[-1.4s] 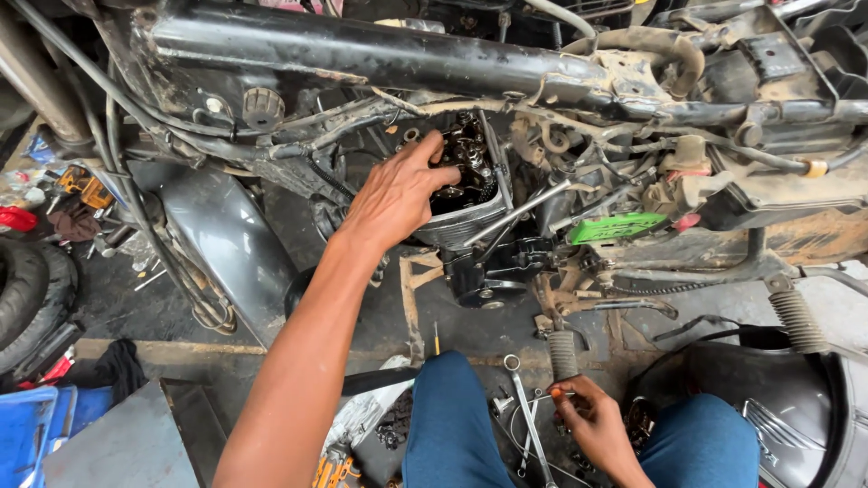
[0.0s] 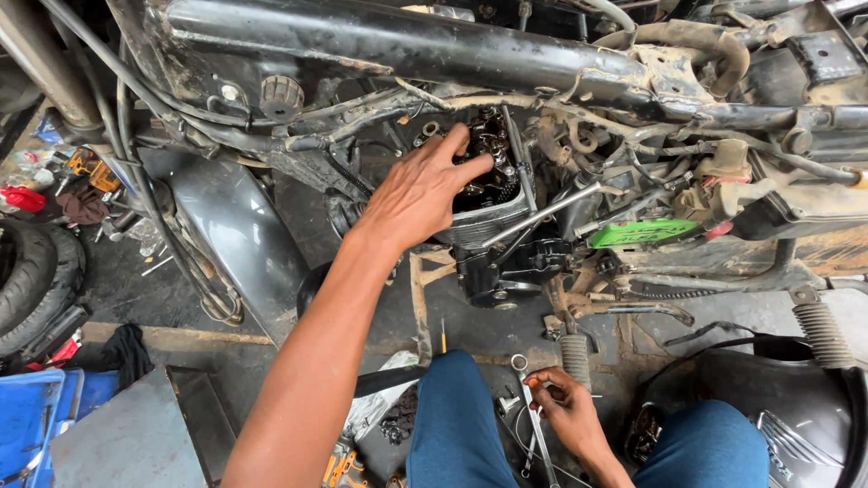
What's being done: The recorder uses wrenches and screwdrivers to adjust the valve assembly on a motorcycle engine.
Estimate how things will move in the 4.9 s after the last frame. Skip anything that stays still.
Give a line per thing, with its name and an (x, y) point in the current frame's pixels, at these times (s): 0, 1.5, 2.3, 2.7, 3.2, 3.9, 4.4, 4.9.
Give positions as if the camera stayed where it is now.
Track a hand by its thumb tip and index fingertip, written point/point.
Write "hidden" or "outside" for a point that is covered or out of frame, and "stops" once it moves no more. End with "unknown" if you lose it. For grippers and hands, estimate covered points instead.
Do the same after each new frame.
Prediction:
round metal engine cap: (505, 306) (505, 306) (502, 327) stops
left hand: (437, 196)/(485, 164) (434, 214)/(477, 185) (439, 219)/(475, 181) (452, 217)/(470, 192) (434, 224)/(470, 202) (434, 227)/(472, 207) (439, 227)/(473, 208) (444, 223)/(474, 211)
right hand: (533, 387)/(527, 385) (525, 392)/(518, 391) (514, 329)/(499, 333) (515, 333)/(506, 335) (507, 333)/(505, 332) (510, 333)/(500, 337) (514, 330)/(505, 336) (512, 331)/(506, 333)

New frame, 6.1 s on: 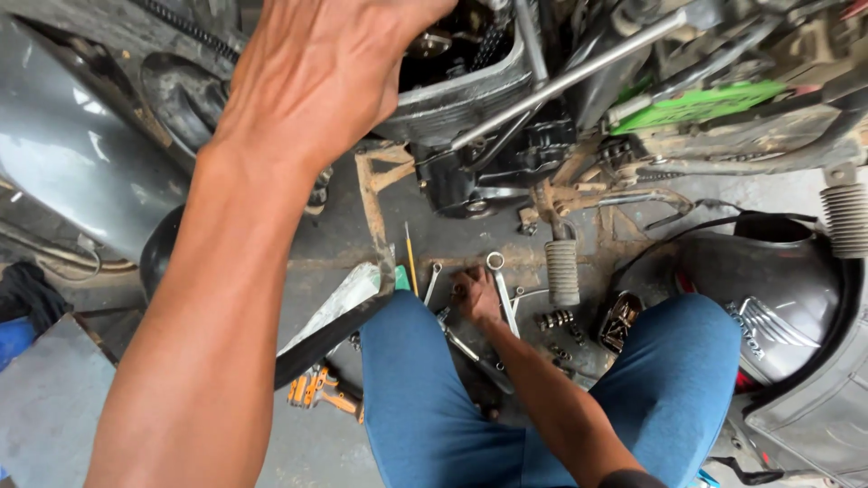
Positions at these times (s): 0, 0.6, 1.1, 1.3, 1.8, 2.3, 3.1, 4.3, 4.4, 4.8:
round metal engine cap: (458, 290) hidden hidden hidden (474, 313) stops
small steel socket: hidden (482, 212) (484, 214) (478, 211) (489, 216) (506, 215) stops
right hand: (450, 298)/(453, 275) (468, 211)/(485, 210) (476, 214)/(491, 215) (474, 214)/(485, 212) (483, 214)/(500, 215) (494, 221)/(505, 215) (500, 221)/(514, 217) (501, 223)/(518, 221) stops

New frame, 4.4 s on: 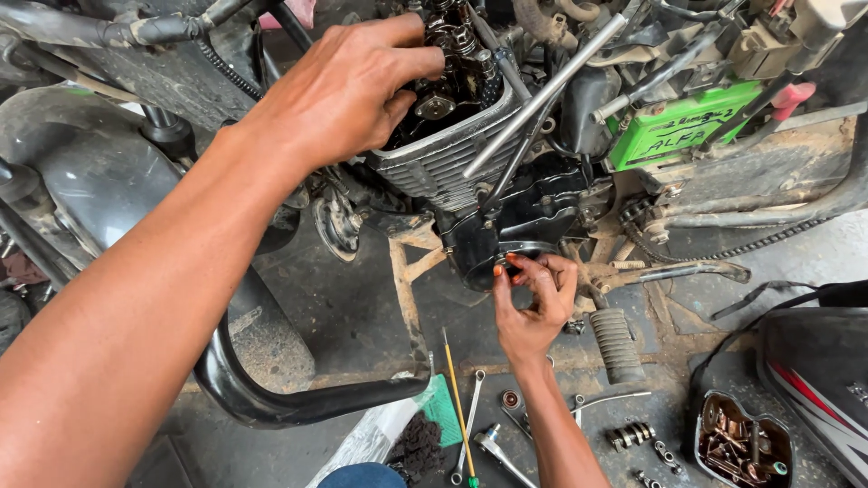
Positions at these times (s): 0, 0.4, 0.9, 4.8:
small steel socket: (503, 262) (502, 262) (504, 264) outside
right hand: (499, 268)/(513, 258) (495, 265)/(516, 261) (495, 269)/(518, 264) (393, 450)/(393, 445)

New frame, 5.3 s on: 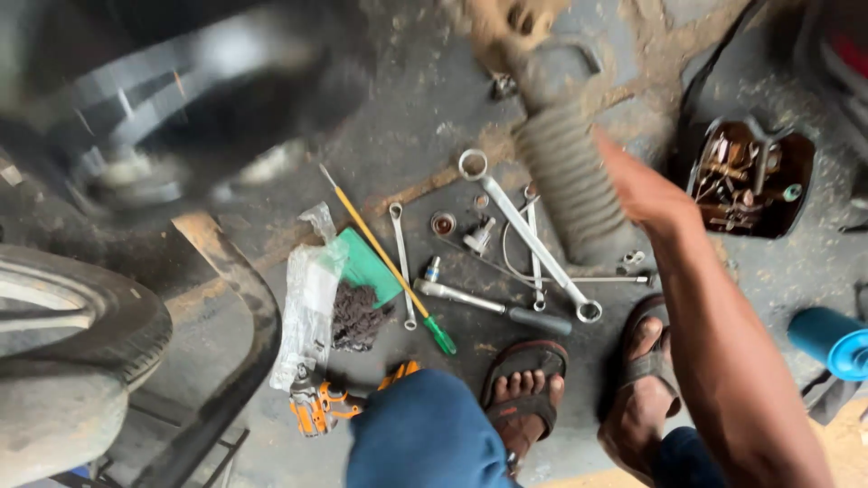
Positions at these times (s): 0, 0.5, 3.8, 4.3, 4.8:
right hand: (548, 211)/(531, 143) (767, 279)/(752, 247) outside outside unknown

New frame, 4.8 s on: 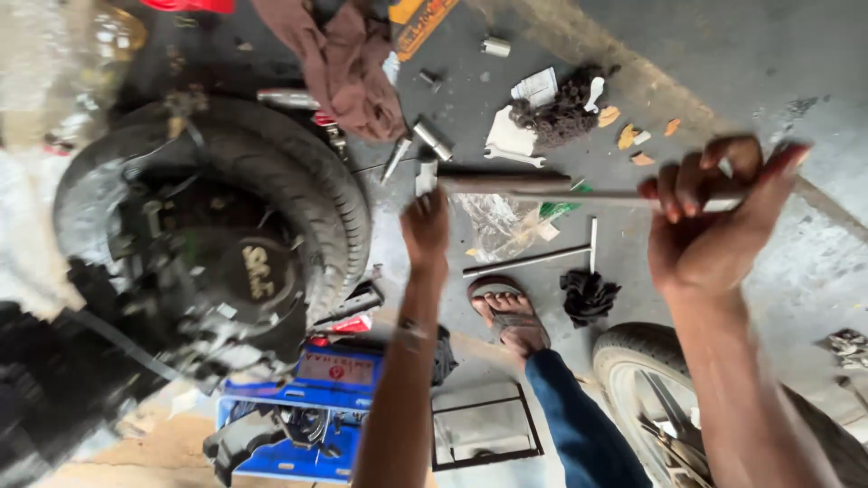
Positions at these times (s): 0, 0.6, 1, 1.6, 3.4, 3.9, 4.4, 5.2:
L-shaped steel socket wrench: (631, 201) outside hidden hidden outside outside outside outside
chrome socket: (426, 180) (415, 470) hidden hidden outside hidden hidden hidden
left hand: (434, 186)/(436, 200) (357, 464)/(400, 487) unknown
right hand: (779, 161)/(701, 202) outside unknown

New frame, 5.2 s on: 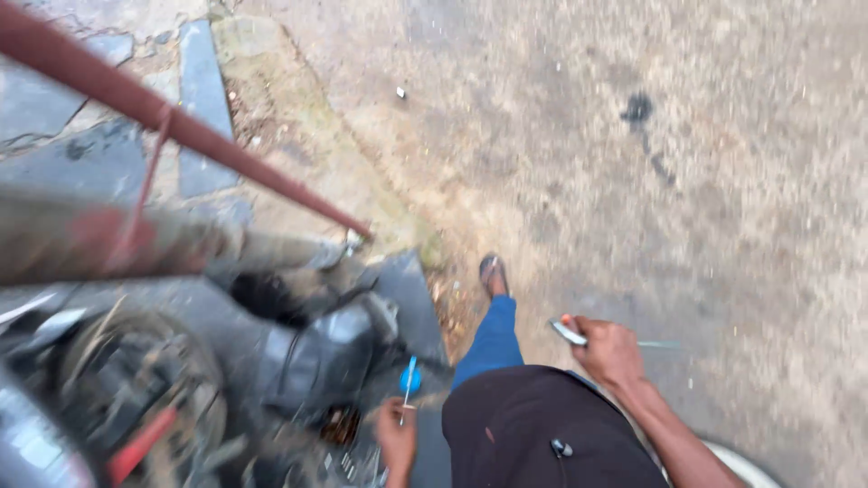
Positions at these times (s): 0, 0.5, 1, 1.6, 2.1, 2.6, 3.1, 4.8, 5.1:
L-shaped steel socket wrench: (604, 340) (497, 173) (435, 88) (513, 153) (422, 129) (328, 425) outside hidden outside
short chrome socket: (400, 92) (400, 92) (433, 98) hidden hidden hidden hidden hidden hidden
right hand: (563, 327)/(569, 331) (494, 184)/(503, 182) (433, 94)/(438, 86) (500, 156)/(509, 149) (430, 139)/(435, 134) (352, 468)/(320, 480) outside unknown

